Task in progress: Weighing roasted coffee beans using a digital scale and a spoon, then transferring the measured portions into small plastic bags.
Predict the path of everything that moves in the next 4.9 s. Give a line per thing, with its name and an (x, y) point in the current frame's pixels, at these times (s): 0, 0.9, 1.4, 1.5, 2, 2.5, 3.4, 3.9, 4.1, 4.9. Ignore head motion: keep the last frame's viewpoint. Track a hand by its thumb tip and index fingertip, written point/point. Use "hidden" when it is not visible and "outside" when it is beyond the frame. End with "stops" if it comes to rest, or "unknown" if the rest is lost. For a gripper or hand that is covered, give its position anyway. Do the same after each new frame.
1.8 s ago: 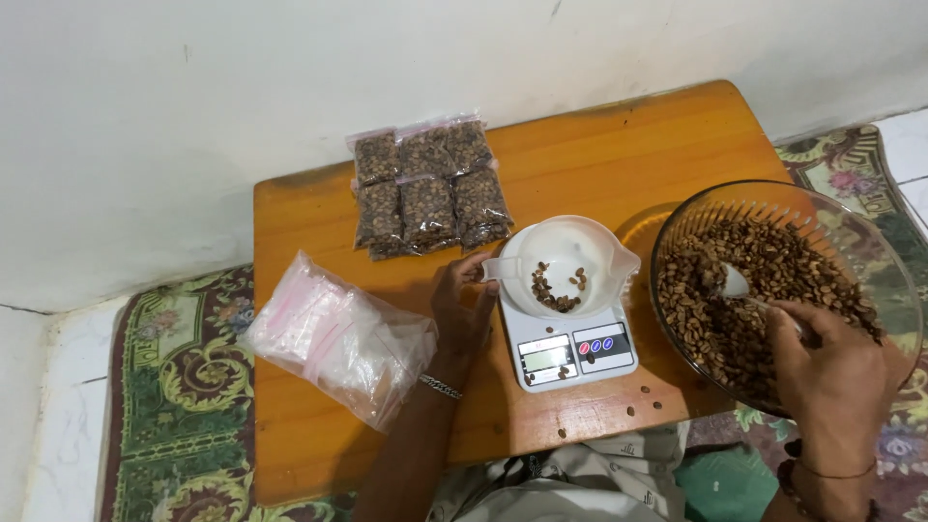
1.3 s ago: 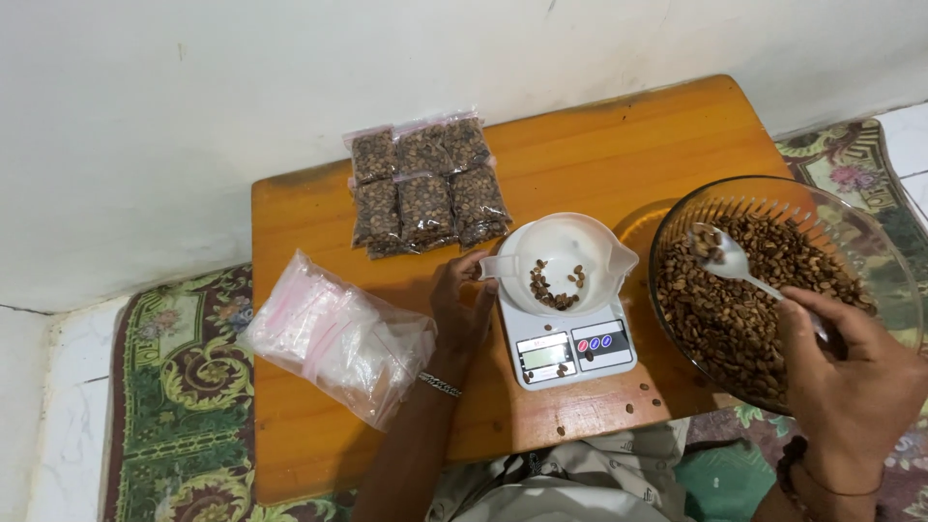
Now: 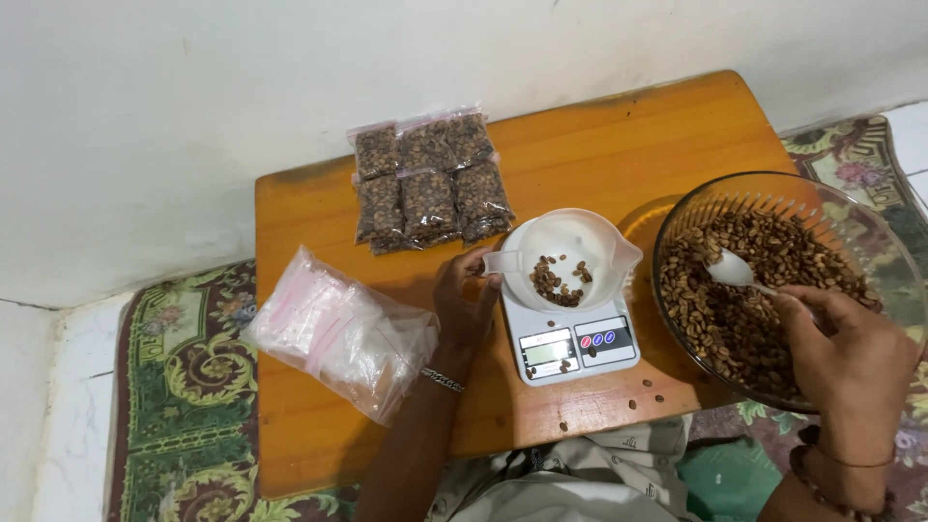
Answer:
metal spoon: (753, 283) (689, 267) (713, 257) (763, 257) (735, 282) (749, 267) (741, 255) (719, 292) (724, 286) (693, 261)
right hand: (782, 300)/(796, 297) (719, 288)/(723, 272) (732, 297)/(746, 277) (774, 284)/(785, 272) (759, 304)/(766, 293) (774, 301)/(789, 281) (761, 278)/(770, 268) (733, 310)/(742, 307) (747, 304)/(754, 299) (725, 288)/(732, 273)

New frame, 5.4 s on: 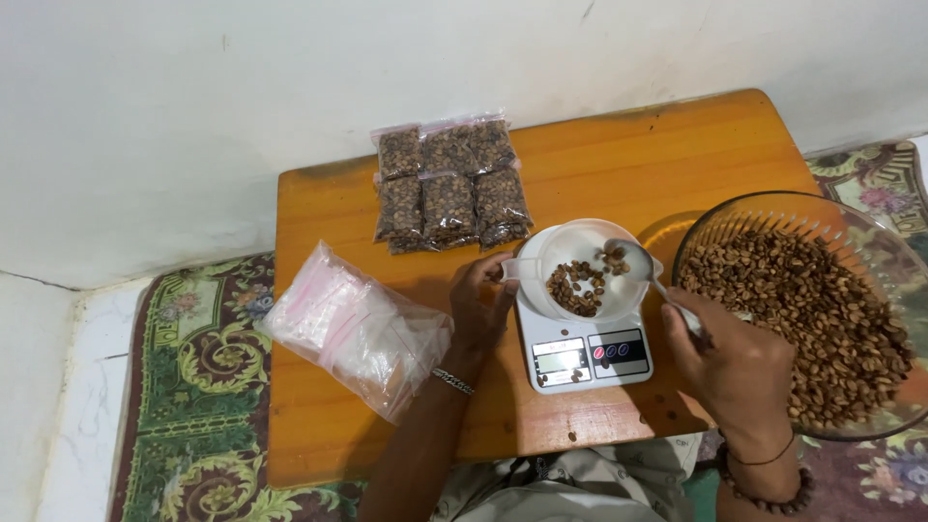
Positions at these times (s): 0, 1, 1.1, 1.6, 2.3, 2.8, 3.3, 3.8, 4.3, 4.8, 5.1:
metal spoon: (657, 286) (749, 311) (752, 310) (773, 293) (680, 279) (640, 288) (799, 297) (747, 301) (761, 293) (767, 289) (715, 268)
left hand: (513, 283)/(508, 256) (504, 273)/(514, 280) (503, 271)/(510, 291) stops
right hand: (668, 312)/(674, 295) (761, 328)/(768, 323) (764, 327)/(772, 321) (798, 322)/(813, 309) (712, 303)/(713, 284) (653, 319)/(659, 305) (808, 308)/(825, 306) (766, 321)/(772, 319) (785, 320)/(798, 310) (790, 318)/(804, 306) (747, 294)/(751, 280)

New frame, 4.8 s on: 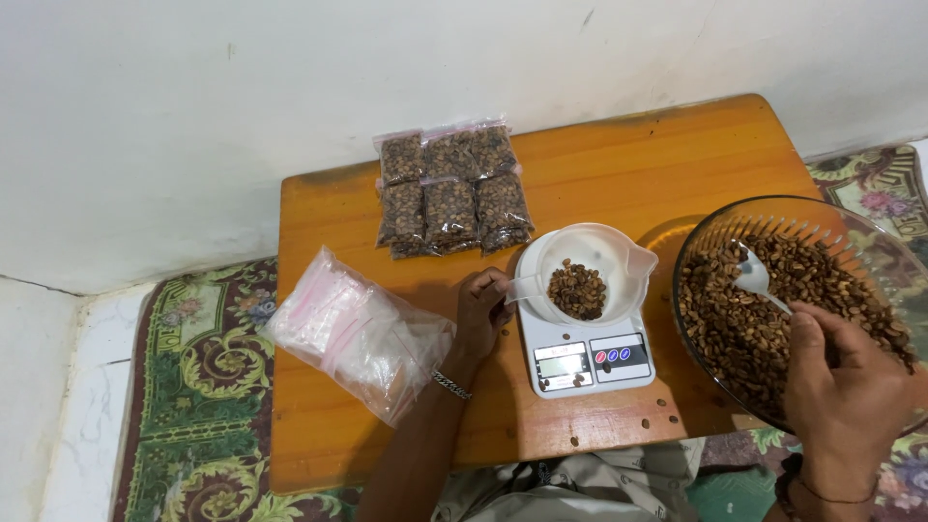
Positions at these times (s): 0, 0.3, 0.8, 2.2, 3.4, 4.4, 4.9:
metal spoon: (767, 294) (715, 273) (644, 279) (762, 292) (666, 274) (763, 266) (748, 314)
right hand: (791, 323)/(804, 311) (746, 299)/(751, 285) (656, 311)/(656, 286) (792, 318)/(803, 303) (702, 298)/(698, 280) (781, 285)/(794, 273) (757, 332)/(770, 331)

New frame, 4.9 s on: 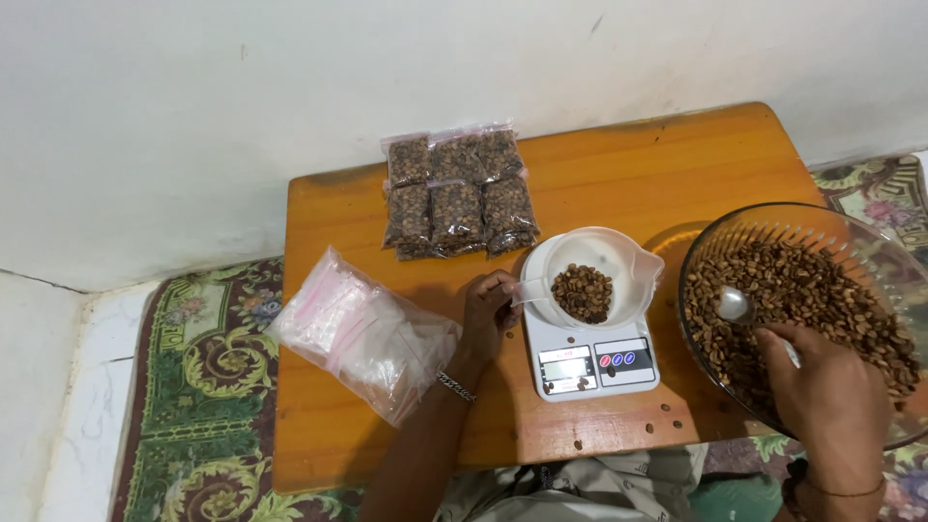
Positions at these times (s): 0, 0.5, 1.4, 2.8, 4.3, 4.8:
metal spoon: (753, 319) (762, 307) (687, 269) (768, 278) (716, 264) (646, 270)
right hand: (762, 337)/(774, 336) (792, 336)/(810, 322) (722, 292)/(727, 281) (798, 294)/(808, 288) (755, 287)/(758, 274) (672, 293)/(673, 278)

